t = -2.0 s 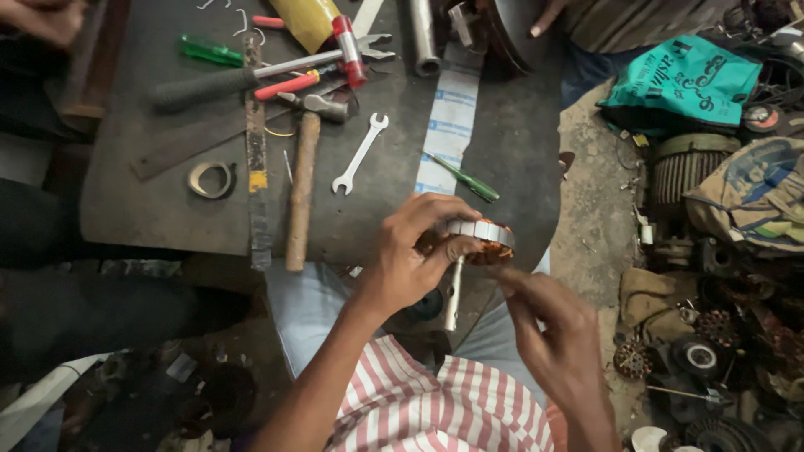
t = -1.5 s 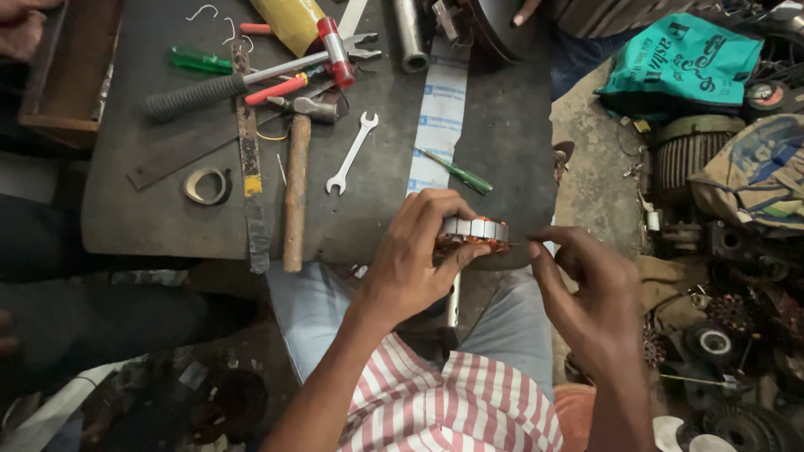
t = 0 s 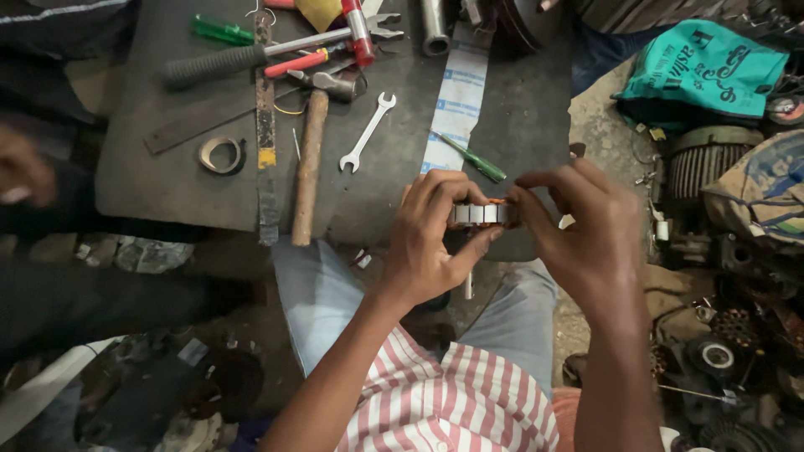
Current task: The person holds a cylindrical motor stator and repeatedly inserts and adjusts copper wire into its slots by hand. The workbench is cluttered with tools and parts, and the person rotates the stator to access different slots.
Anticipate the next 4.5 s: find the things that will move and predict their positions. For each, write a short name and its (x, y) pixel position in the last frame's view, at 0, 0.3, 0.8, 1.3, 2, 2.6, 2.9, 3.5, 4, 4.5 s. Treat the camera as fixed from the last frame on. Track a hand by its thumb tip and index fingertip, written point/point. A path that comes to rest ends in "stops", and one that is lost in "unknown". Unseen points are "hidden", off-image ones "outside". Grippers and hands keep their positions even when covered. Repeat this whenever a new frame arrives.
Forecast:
left hand: (495, 231)/(477, 200) (495, 234)/(477, 199) (499, 239)/(454, 155) (503, 238)/(451, 152) (494, 239)/(459, 161) (491, 224)/(471, 186) (494, 225)/(470, 190) (495, 232)/(470, 198) (508, 243)/(459, 141) (508, 244)/(474, 135)
right hand: (518, 192)/(526, 180) (520, 188)/(527, 176) (496, 186)/(521, 169) (529, 187)/(547, 181) (512, 269)/(502, 246) (535, 258)/(543, 242) (534, 217)/(550, 207) (511, 199)/(523, 184) (501, 196)/(511, 177) (520, 200)/(534, 185)

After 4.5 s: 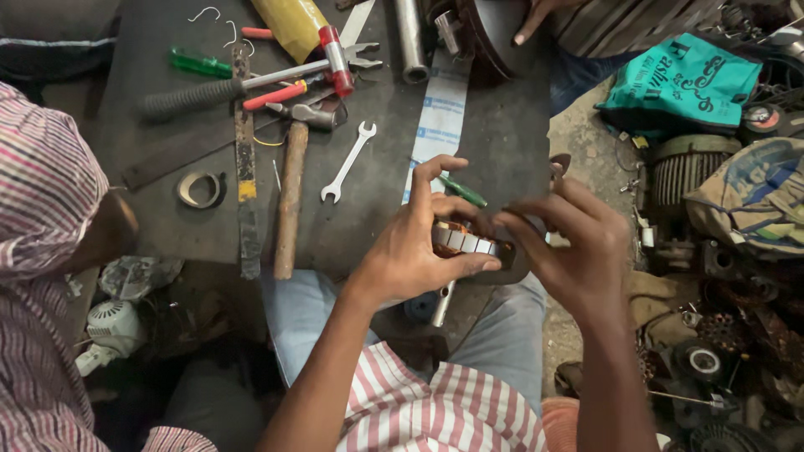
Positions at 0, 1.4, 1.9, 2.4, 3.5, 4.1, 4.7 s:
motor stator with copper windings and shaft: (467, 241) (459, 217) (461, 234) (462, 239) (454, 248) (454, 241) (460, 239)
left hand: (494, 267)/(456, 160) (455, 214)/(451, 203) (473, 250)/(455, 230) (474, 256)/(460, 235) (474, 269)/(423, 187) (468, 264)/(438, 199) (474, 259)/(450, 203)
right hand: (504, 222)/(517, 208) (522, 282)/(508, 264) (544, 257)/(550, 233) (510, 204)/(513, 195) (500, 204)/(512, 197) (491, 282)/(483, 265) (511, 291)/(494, 262)

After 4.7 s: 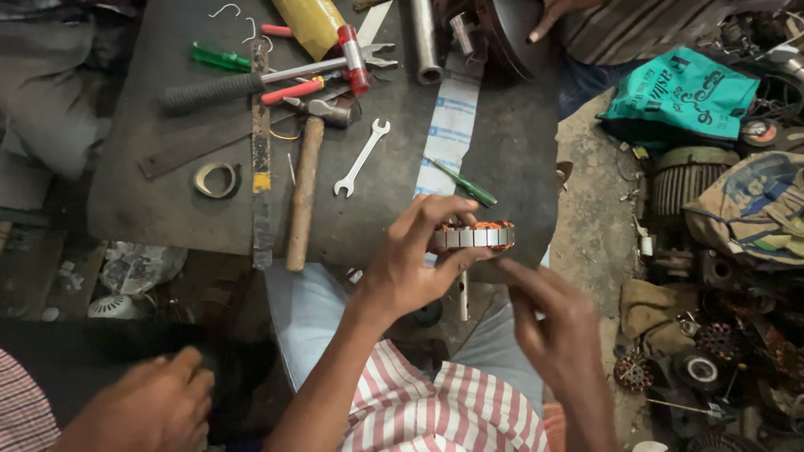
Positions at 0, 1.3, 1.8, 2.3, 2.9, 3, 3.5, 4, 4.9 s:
left hand: (486, 257)/(464, 201) (494, 268)/(448, 184) (485, 275)/(443, 191) (491, 274)/(454, 193) (496, 268)/(480, 208) (494, 267)/(490, 215) (493, 255)/(491, 219) (496, 252)/(487, 220) (496, 260)/(490, 228)
right hand: (518, 291)/(502, 261) (494, 206)/(507, 194) (482, 206)/(497, 192) (493, 223)/(499, 214) (517, 270)/(503, 246) (521, 277)/(507, 249) (499, 304)/(490, 283) (495, 305)/(488, 277) (518, 223)/(527, 210)

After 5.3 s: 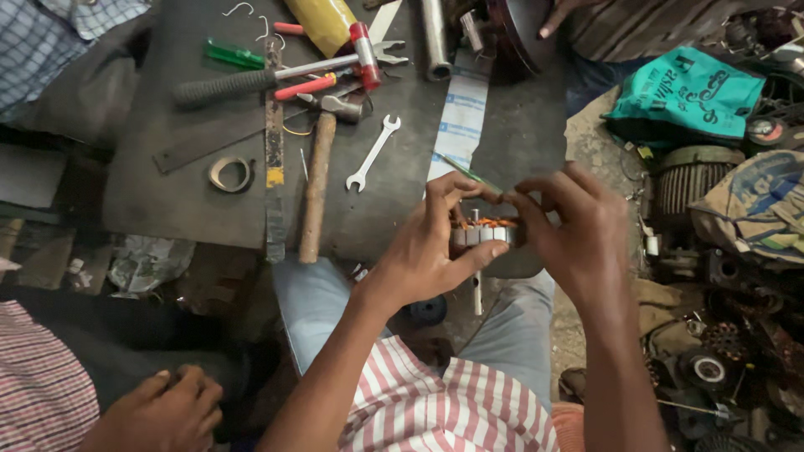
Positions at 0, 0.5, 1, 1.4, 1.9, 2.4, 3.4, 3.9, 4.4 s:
motor stator with copper windings and shaft: (482, 234) (494, 254) (480, 232) (478, 229) (479, 224) (481, 230) (483, 247) (485, 252) (490, 252)
left hand: (501, 250)/(469, 182) (512, 279)/(483, 185) (491, 246)/(454, 184) (488, 250)/(458, 185) (487, 245)/(476, 199) (493, 251)/(492, 216) (501, 279)/(475, 199) (509, 281)/(467, 180) (506, 290)/(472, 183)
right hand: (514, 194)/(523, 184) (517, 174)/(532, 173) (546, 250)/(539, 234) (524, 290)/(512, 272) (516, 300)/(501, 274) (548, 234)/(557, 224) (513, 209)/(514, 191) (496, 193)/(506, 184) (502, 181)/(511, 174)

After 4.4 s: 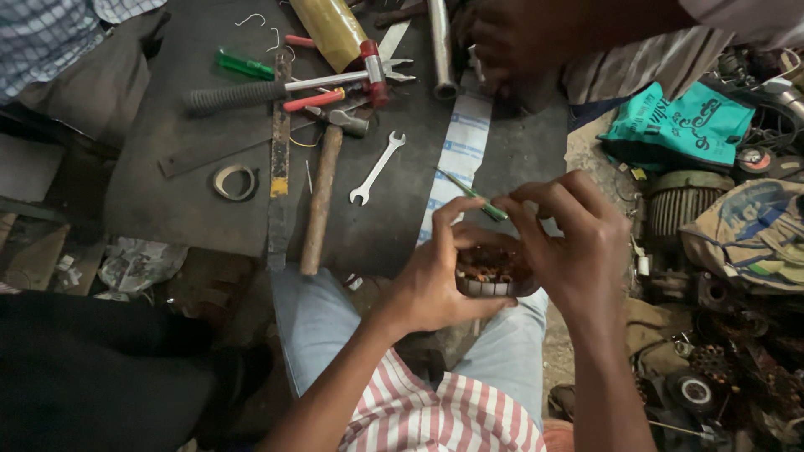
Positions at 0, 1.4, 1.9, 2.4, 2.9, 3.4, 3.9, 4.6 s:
motor stator with copper windings and shaft: (491, 270) (478, 251) (480, 251) (488, 256) (483, 254) (484, 253) (488, 254) (492, 261)
left hand: (506, 308)/(476, 201) (489, 282)/(453, 204) (488, 280)/(471, 209) (492, 275)/(496, 221) (492, 288)/(493, 223) (492, 290)/(498, 249) (496, 293)/(497, 255) (502, 311)/(502, 259)
right hand: (506, 201)/(515, 196) (500, 322)/(499, 308) (507, 325)/(500, 315) (539, 298)/(518, 290) (531, 313)/(509, 303) (515, 313)/(501, 311) (499, 316)/(516, 297) (534, 307)/(524, 286)

